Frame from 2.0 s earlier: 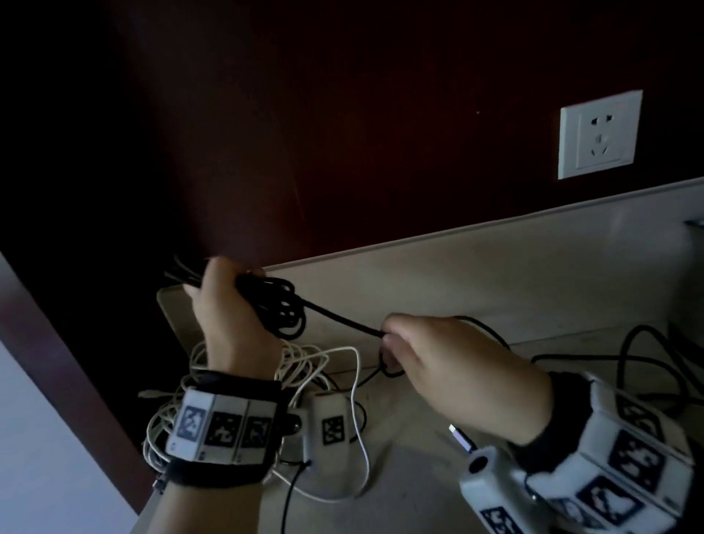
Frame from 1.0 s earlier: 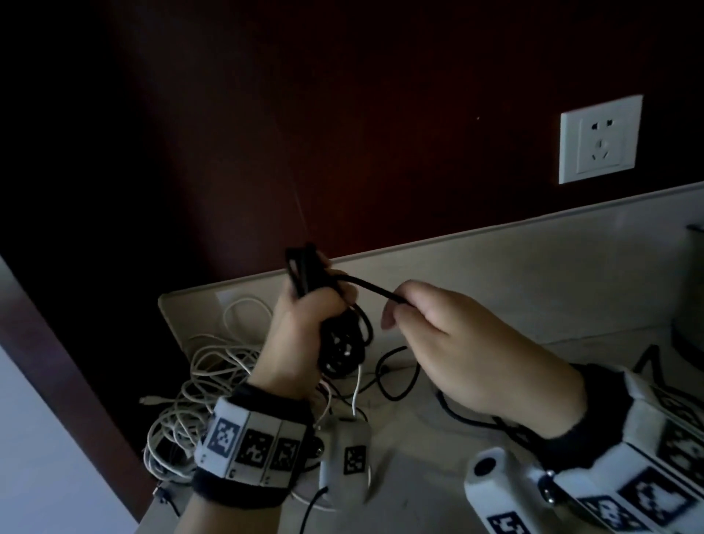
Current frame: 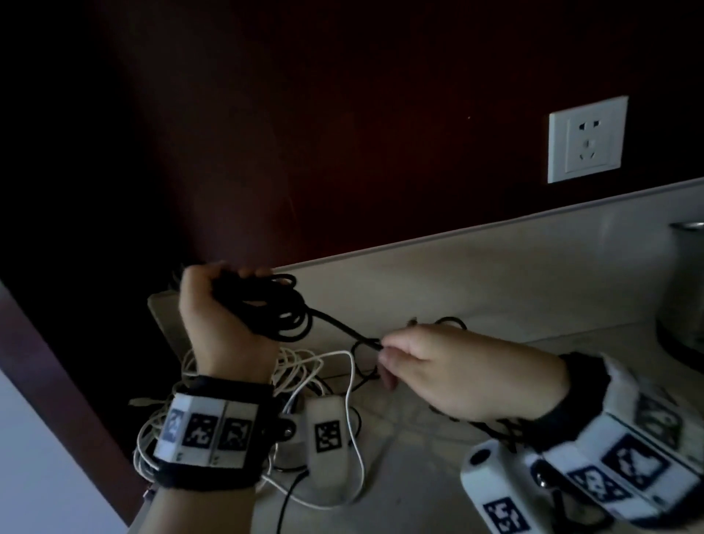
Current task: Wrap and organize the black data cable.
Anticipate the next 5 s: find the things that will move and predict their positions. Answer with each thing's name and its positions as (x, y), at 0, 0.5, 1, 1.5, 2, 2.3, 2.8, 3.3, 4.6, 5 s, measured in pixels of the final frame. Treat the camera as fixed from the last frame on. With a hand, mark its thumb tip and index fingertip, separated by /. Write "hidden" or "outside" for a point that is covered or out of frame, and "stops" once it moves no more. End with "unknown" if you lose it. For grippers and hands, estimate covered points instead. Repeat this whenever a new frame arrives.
black data cable: (267, 305) (334, 329) (326, 289) (340, 321) (363, 338) (324, 311) (366, 340) (267, 310) (367, 355) (327, 334)
left hand: (235, 259)/(234, 270) (343, 311)/(355, 269) (355, 313)/(346, 276) (346, 292)/(343, 260) (387, 293)/(387, 287) (309, 268)/(324, 262) (390, 288)/(389, 281) (233, 256)/(247, 266) (387, 335)/(399, 302) (347, 314)/(345, 267)
right hand: (377, 342)/(390, 380) (404, 300)/(409, 332) (399, 297)/(388, 294) (366, 315)/(375, 355) (364, 303)/(358, 316) (378, 297)/(389, 320) (366, 305)/(369, 335) (384, 349)/(409, 375) (383, 331)/(400, 299) (407, 287)/(411, 319)

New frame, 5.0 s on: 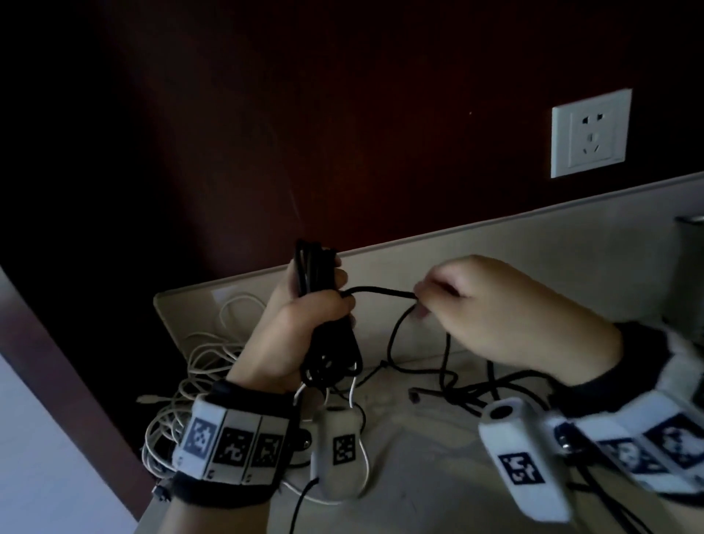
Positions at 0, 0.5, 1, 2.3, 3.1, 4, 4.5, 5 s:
black data cable: (330, 330) (358, 332) (368, 337) (257, 303) (320, 319) (356, 346) (307, 321) (341, 319)
left hand: (350, 311)/(347, 264) (368, 310)/(367, 288) (392, 287)/(381, 269) (230, 264)/(241, 242) (313, 278)/(297, 264) (364, 330)/(376, 291) (322, 302)/(315, 262) (348, 271)/(351, 275)
right hand: (410, 283)/(414, 315) (373, 293)/(376, 327) (368, 298)/(373, 328) (399, 342)/(411, 383) (412, 239)/(406, 266) (383, 286)/(380, 270) (389, 278)/(379, 304) (370, 301)/(381, 339)

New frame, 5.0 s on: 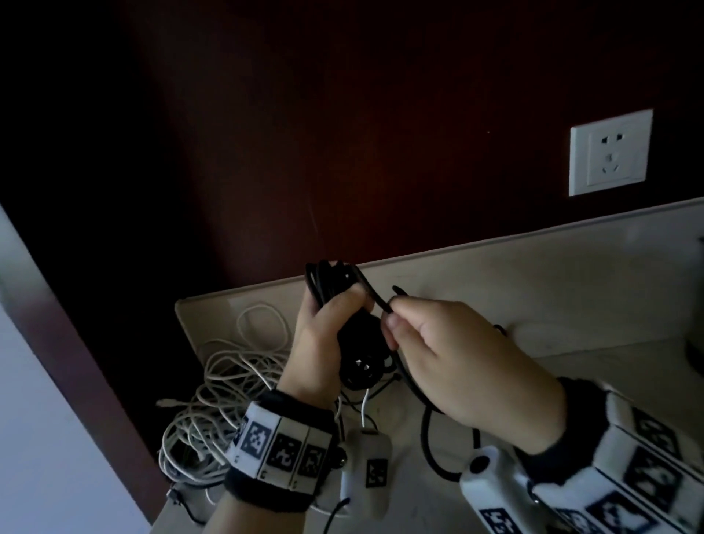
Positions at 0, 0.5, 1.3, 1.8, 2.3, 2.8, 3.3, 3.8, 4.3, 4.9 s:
black data cable: (357, 333) (340, 325) (316, 317) (323, 326) (365, 357) (324, 347) (354, 338) (349, 333) (307, 314) (344, 326)
left hand: (366, 286)/(367, 289) (344, 293)/(334, 279) (312, 284)/(297, 280) (318, 302)/(330, 261) (378, 345)/(387, 307) (343, 330)/(340, 280) (373, 286)/(363, 279) (351, 301)/(355, 278) (296, 288)/(295, 279) (336, 294)/(331, 277)
right hand: (387, 316)/(396, 354) (362, 353)/(376, 335) (380, 346)/(379, 366) (414, 350)/(445, 378) (409, 320)/(412, 342) (441, 301)/(450, 332) (374, 338)/(381, 362) (368, 343)/(360, 331) (439, 313)/(403, 291) (410, 321)/(394, 294)

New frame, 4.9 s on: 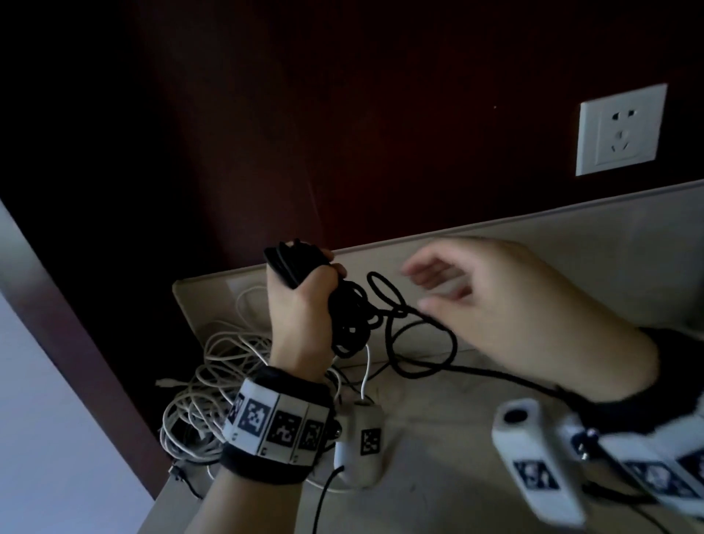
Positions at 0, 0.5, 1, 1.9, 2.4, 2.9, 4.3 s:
black data cable: (344, 306) (323, 299) (286, 297) (317, 303) (352, 331) (346, 331) (332, 313)
left hand: (336, 274)/(331, 256) (310, 273)/(308, 256) (278, 270)/(271, 270) (312, 274)/(303, 263) (355, 329)/(373, 291) (359, 319)/(368, 284) (333, 280)/(319, 258)
right hand: (412, 300)/(396, 272) (413, 324)/(416, 312) (435, 287)/(428, 290) (429, 280)/(421, 273) (442, 277)/(451, 263) (446, 275)/(469, 303) (437, 278)/(429, 254)

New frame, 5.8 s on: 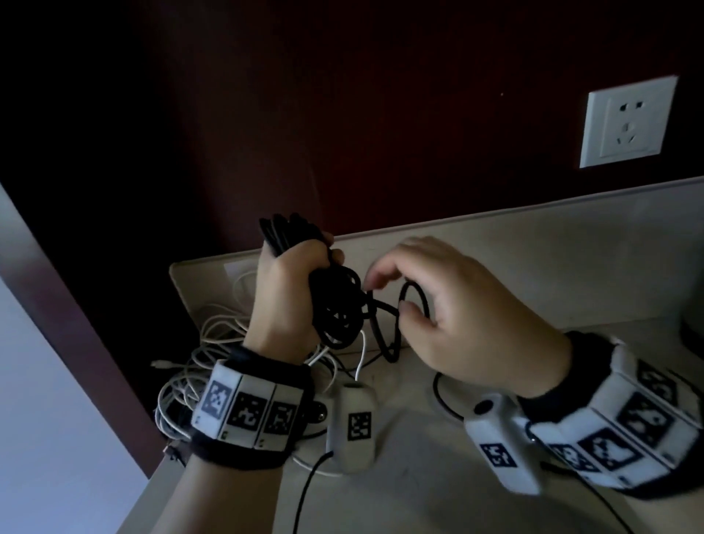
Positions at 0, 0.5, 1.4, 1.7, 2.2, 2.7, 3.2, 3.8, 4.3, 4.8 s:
black data cable: (331, 291) (325, 290) (347, 292) (342, 286) (254, 273) (293, 275) (375, 324) (342, 300) (370, 302) (372, 300)
left hand: (329, 260)/(331, 238) (321, 257)/(312, 253) (338, 261)/(320, 238) (335, 259)/(316, 239) (241, 249)/(231, 232) (286, 265)/(282, 221) (380, 314)/(397, 273) (354, 279)/(341, 247) (377, 277)/(366, 255) (389, 250)/(361, 245)
right hand: (400, 305)/(368, 287) (374, 298)/(384, 303) (374, 305)/(364, 264) (432, 324)/(404, 316) (444, 281)/(453, 287) (398, 317)/(409, 355) (395, 316)/(443, 324) (419, 275)/(408, 312) (391, 270)/(393, 306) (388, 284)/(383, 287)

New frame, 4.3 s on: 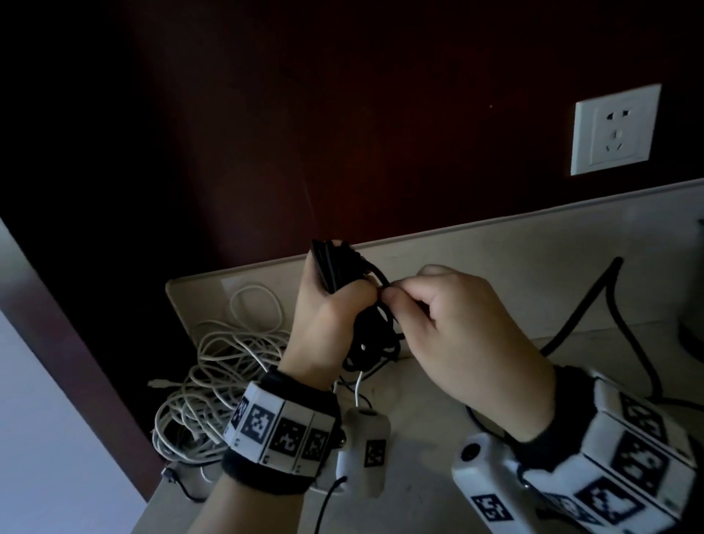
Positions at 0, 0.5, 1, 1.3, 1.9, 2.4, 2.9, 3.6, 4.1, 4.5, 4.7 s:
black data cable: (367, 317) (369, 315) (340, 308) (338, 303) (259, 301) (378, 336) (327, 297) (384, 323) (308, 296) (385, 329) (391, 339)
left hand: (373, 291)/(362, 268) (385, 265)/(357, 259) (334, 269)/(321, 258) (332, 247)/(315, 247) (241, 257)/(269, 249) (400, 333)/(399, 285) (324, 262)/(300, 239) (414, 284)/(375, 261) (302, 266)/(323, 256) (385, 318)/(396, 263) (395, 327)/(405, 280)
right hand: (388, 284)/(390, 320) (385, 297)/(380, 301) (384, 311)/(390, 310) (389, 308)/(412, 336) (419, 316)/(428, 347) (403, 296)/(430, 314) (409, 272)/(403, 313) (417, 316)/(417, 334) (422, 328)/(431, 367) (415, 302)/(427, 310) (394, 317)/(426, 305)

